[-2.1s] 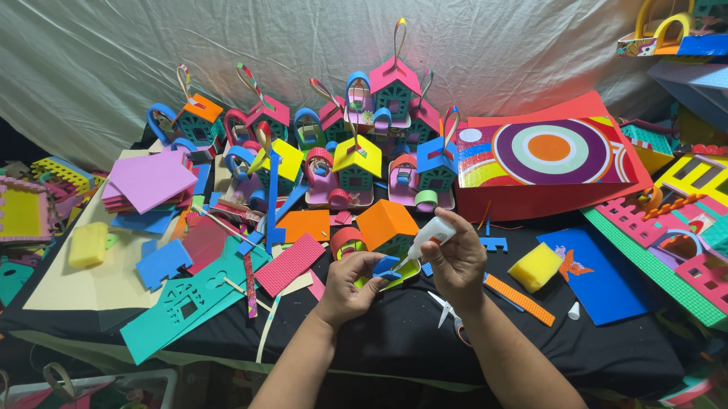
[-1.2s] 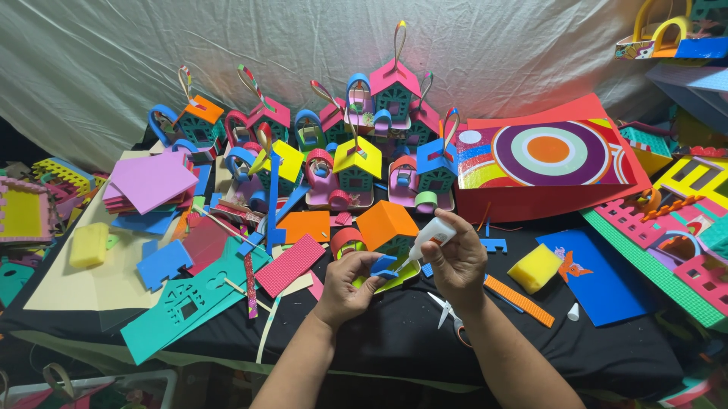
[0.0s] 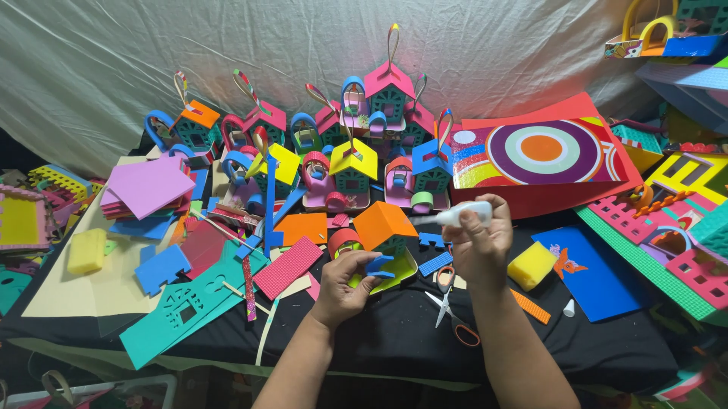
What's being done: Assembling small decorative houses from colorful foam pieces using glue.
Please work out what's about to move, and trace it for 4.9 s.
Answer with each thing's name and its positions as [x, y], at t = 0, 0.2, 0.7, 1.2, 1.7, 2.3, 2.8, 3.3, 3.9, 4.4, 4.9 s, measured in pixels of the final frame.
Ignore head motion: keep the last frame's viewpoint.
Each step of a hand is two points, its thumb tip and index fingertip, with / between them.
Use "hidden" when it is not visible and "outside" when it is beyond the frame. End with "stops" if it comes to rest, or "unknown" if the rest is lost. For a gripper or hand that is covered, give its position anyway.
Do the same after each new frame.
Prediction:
small white glue bottle: [464, 215] [481, 211] [432, 213] stops
right hand: [468, 210]/[480, 195] [484, 203]/[487, 193] [422, 218]/[429, 205] [429, 224]/[446, 208] [387, 274]/[386, 261] [388, 266]/[378, 246] [395, 270]/[381, 254] [398, 274]/[386, 261] [398, 275]/[388, 264] stops

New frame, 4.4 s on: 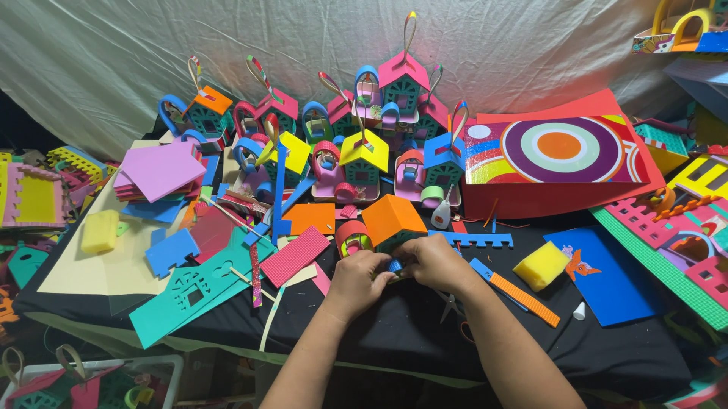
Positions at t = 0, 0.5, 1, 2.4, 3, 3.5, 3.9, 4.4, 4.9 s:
left hand: [392, 274]/[389, 259] [392, 274]/[389, 261] [393, 274]/[391, 259] [390, 276]/[388, 263] [391, 278]/[388, 264] [392, 292]/[388, 267] [389, 286]/[383, 267] [386, 285]/[383, 271] [394, 269]/[397, 260]
right hand: [403, 271]/[395, 259] [402, 271]/[397, 260] [404, 272]/[395, 260] [407, 276]/[397, 264] [406, 277]/[395, 264] [408, 278]/[396, 263] [407, 279]/[396, 264] [408, 277]/[396, 263] [421, 276]/[419, 266]

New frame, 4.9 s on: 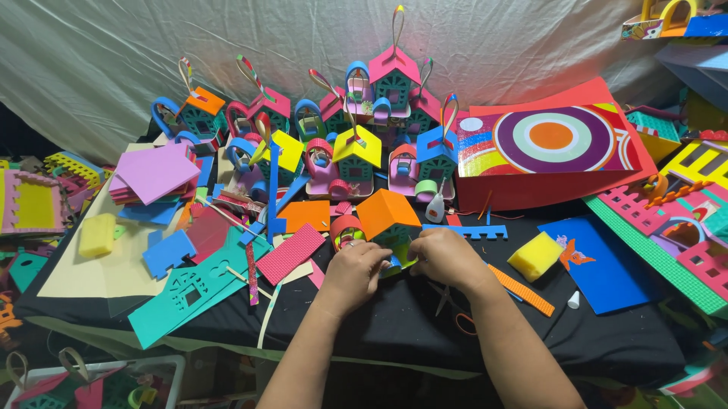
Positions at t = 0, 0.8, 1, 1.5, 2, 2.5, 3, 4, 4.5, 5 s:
left hand: [387, 262]/[390, 253] [387, 260]/[398, 252] [390, 264]/[395, 253] [390, 271]/[393, 258] [382, 283]/[379, 258] [385, 285]/[379, 260] [396, 269]/[390, 254] [397, 266]/[386, 261] [396, 267]/[385, 265] [387, 268]/[384, 264]
right hand: [414, 268]/[412, 258] [408, 270]/[406, 259] [406, 272]/[405, 260] [406, 275]/[406, 261] [406, 276]/[404, 258] [408, 275]/[408, 260] [409, 273]/[405, 257] [407, 270]/[403, 258] [399, 269]/[406, 258] [418, 210]/[438, 203]

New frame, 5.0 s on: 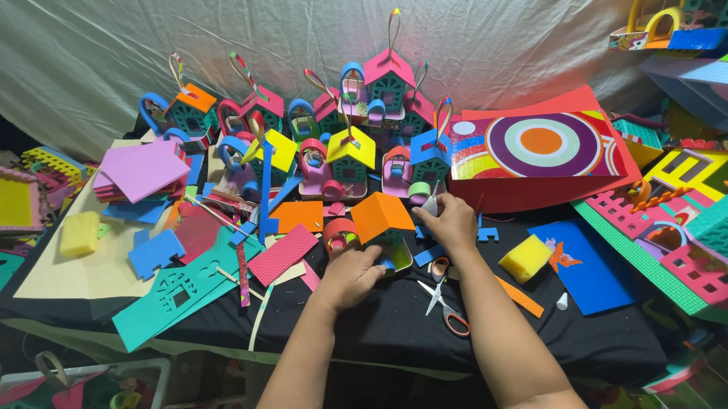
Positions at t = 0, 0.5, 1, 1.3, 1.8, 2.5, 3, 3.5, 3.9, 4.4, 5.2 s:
small white glue bottle: [430, 208] [455, 202] [464, 232] [443, 240] [432, 242] [423, 249] [415, 260] [419, 258] [419, 263] stops
right hand: [414, 212]/[433, 205] [446, 197]/[447, 197] [454, 236]/[455, 224] [431, 241]/[430, 233] [421, 240]/[420, 233] [416, 252]/[413, 245] [410, 264]/[408, 262] [411, 261]/[410, 260] [409, 264]/[406, 266] stops

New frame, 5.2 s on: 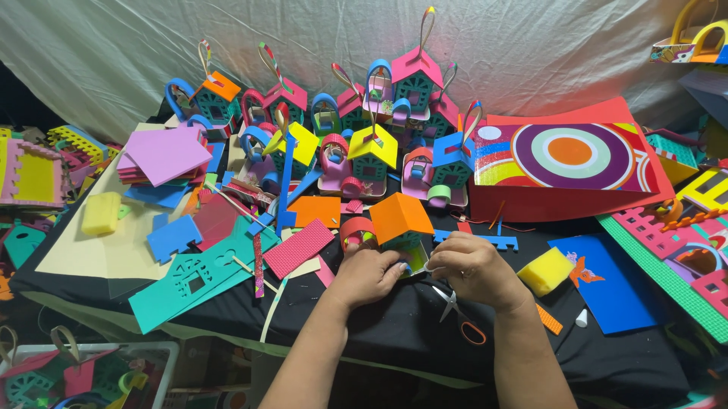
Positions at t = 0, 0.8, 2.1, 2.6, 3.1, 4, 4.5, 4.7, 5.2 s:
small white glue bottle: [437, 269] hidden [480, 252] [477, 263] [476, 266] [477, 268] [476, 257] stops
left hand: [402, 264]/[398, 270] [403, 264]/[401, 270] [406, 263]/[400, 270] [383, 272]/[389, 260] [388, 287]/[406, 260] [382, 287]/[389, 251] [381, 283]/[381, 277] stops
right hand: [426, 265]/[423, 270] [426, 270]/[432, 262] [417, 271]/[426, 265] [462, 248]/[465, 249] [462, 266]/[462, 261] [465, 275]/[465, 264] [461, 257]/[481, 243] [463, 259]/[481, 245] [457, 263]/[475, 242]

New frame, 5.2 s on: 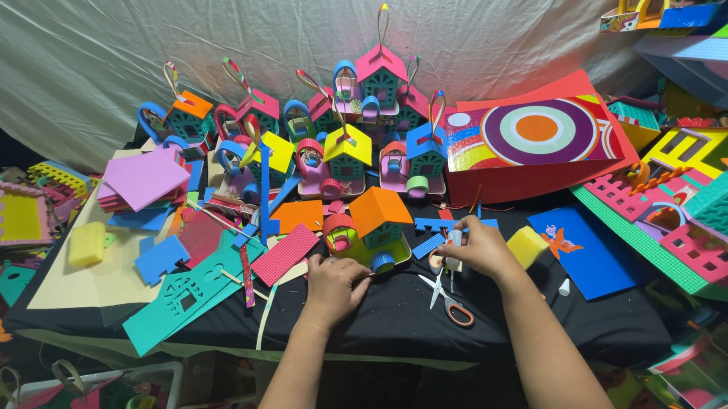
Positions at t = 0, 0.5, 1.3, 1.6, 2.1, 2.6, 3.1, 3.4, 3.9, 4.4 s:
small white glue bottle: [454, 244] [452, 226] [400, 258] [401, 270] [398, 276] [400, 275] [438, 250] [440, 249] [446, 245] [488, 222]
left hand: [368, 280]/[370, 276] [363, 282]/[368, 277] [366, 284]/[369, 280] [366, 283]/[370, 282] [366, 283]/[369, 283] [365, 281]/[368, 280] [371, 279]/[367, 266] [371, 282]/[364, 254] [370, 279]/[364, 254] [304, 244]/[311, 250]
right hand: [439, 252]/[455, 230] [439, 222]/[449, 207] [393, 267]/[398, 242] [390, 274]/[393, 256] [387, 280]/[392, 267] [387, 280]/[393, 264] [433, 257]/[450, 237] [436, 255]/[455, 235] [443, 250]/[461, 234] [494, 215]/[494, 208]

